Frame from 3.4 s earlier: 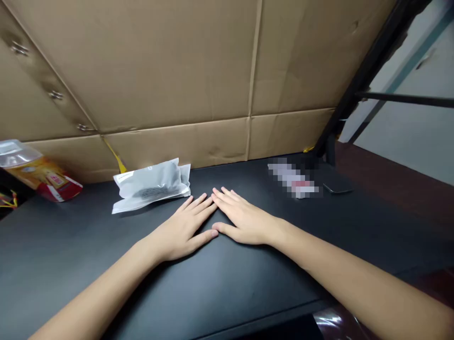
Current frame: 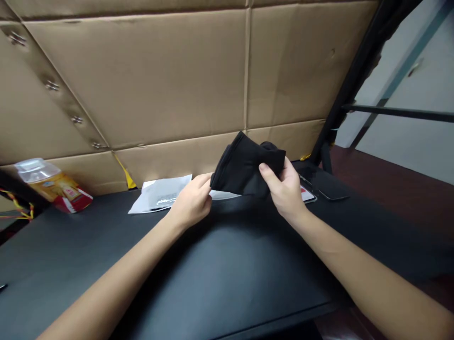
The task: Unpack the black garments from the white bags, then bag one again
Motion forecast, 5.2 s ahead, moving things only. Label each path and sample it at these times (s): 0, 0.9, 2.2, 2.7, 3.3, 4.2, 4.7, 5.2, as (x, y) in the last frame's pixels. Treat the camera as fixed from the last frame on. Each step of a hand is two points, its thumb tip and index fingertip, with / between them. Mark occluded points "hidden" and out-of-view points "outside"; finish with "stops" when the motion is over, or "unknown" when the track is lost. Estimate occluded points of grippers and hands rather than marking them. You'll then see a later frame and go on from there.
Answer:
white plastic zip bag: (160, 194) (160, 194) (160, 194) (160, 194) (157, 194) (197, 190) (208, 202) (231, 160)
black garment with white logos: (247, 167) (226, 250) (236, 288) (240, 290) (240, 281) stops
left hand: (211, 197)/(222, 179) (173, 285)/(192, 274) outside/(181, 309) (195, 304)/(205, 266) (186, 204)/(184, 206) (165, 193)/(165, 193) (192, 212)/(196, 206) (193, 168)/(204, 160)
right hand: (258, 166)/(260, 155) (295, 269)/(284, 225) (311, 291)/(295, 264) (279, 226)/(269, 212) (228, 213)/(223, 210) (231, 185)/(230, 188) (220, 205)/(215, 202) unknown

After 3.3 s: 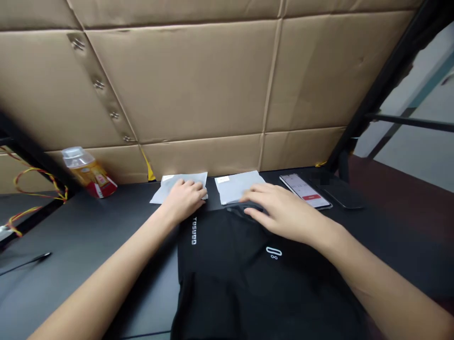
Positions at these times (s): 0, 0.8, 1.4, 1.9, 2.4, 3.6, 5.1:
white plastic zip bag: (179, 186) (217, 184) (227, 196) (253, 159) (263, 191) (263, 191) (241, 183)
plain black garment: hidden hidden (232, 201) hidden hidden (251, 254) (251, 271)
left hand: (204, 197)/(202, 199) (188, 184)/(187, 185) (213, 205)/(217, 200) (217, 163)/(227, 158) (248, 182)/(254, 174) (190, 259)/(210, 247) (232, 232)/(237, 217)
right hand: (248, 208)/(242, 205) (250, 182)/(248, 186) (238, 201)/(233, 197) unknown

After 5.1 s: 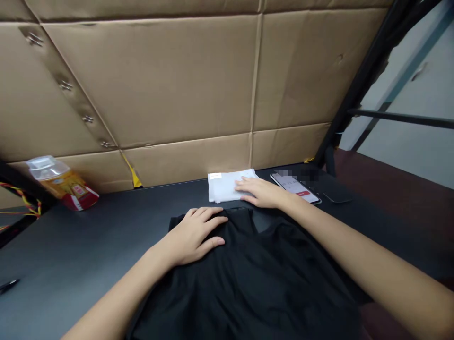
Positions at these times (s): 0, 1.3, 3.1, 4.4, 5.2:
plain black garment: (245, 279) (233, 283) (237, 254) (241, 253) (240, 242)
left hand: (223, 239)/(229, 221) (214, 235)/(219, 232) (164, 255)/(186, 252) (206, 235)/(221, 242) (213, 221)/(224, 218)
right hand: (242, 199)/(234, 190) (299, 296)/(304, 304) (305, 251)/(301, 243) (280, 243)/(285, 251) (218, 271)/(220, 261)

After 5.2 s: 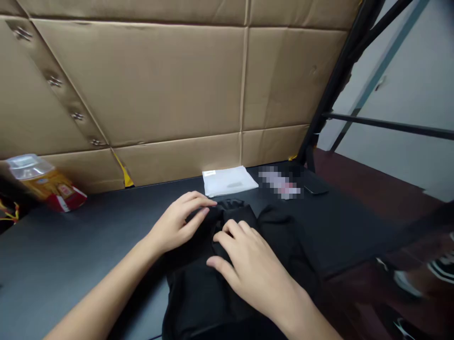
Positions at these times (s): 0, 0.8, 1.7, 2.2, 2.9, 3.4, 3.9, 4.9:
white plastic zip bag: (229, 179) (224, 185) (215, 202) (213, 204) (191, 200) (196, 212) (194, 210) (193, 221)
plain black garment: (233, 227) (237, 234) (237, 234) (237, 234) (231, 233) (224, 216) (221, 220) (209, 222)
left hand: (208, 210)/(219, 207) (201, 205)/(208, 199) (212, 210)/(213, 198) (191, 205)/(200, 205) (189, 213)/(196, 214) (204, 216)/(220, 202) (203, 218)/(215, 193) (206, 207)/(207, 195)
right hand: (214, 253)/(215, 245) (242, 187)/(238, 185) (229, 201)/(223, 205) (231, 198)/(230, 195) (233, 227)/(244, 220) (230, 209)/(233, 195) (229, 242)/(215, 217) (215, 233)/(205, 224)

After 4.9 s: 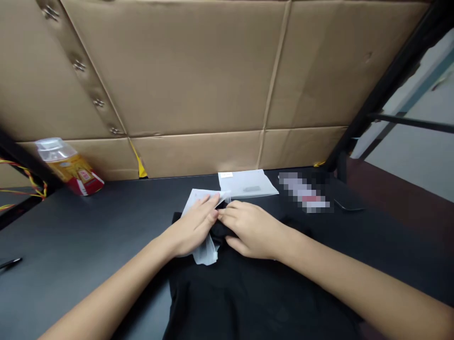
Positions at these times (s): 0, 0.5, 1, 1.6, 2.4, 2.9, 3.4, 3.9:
white plastic zip bag: (203, 223) (198, 235) (194, 233) (199, 230) (224, 204) (230, 200) stops
plain black garment: (223, 230) (216, 235) (217, 234) (223, 232) (238, 213) (246, 202) (252, 206) hidden
left hand: (219, 211)/(220, 196) (217, 212)/(224, 201) (215, 214)/(223, 200) (210, 243)/(226, 206) (215, 219)/(218, 222) (214, 209)/(226, 206) (219, 214)/(227, 215) (214, 211)/(227, 218)
right hand: (226, 241)/(216, 229) (218, 241)/(210, 228) (210, 242)/(197, 237) (233, 223)/(218, 224) (242, 212)/(238, 218) (251, 199)/(245, 193) (243, 212)/(236, 202) (246, 206)/(243, 212)

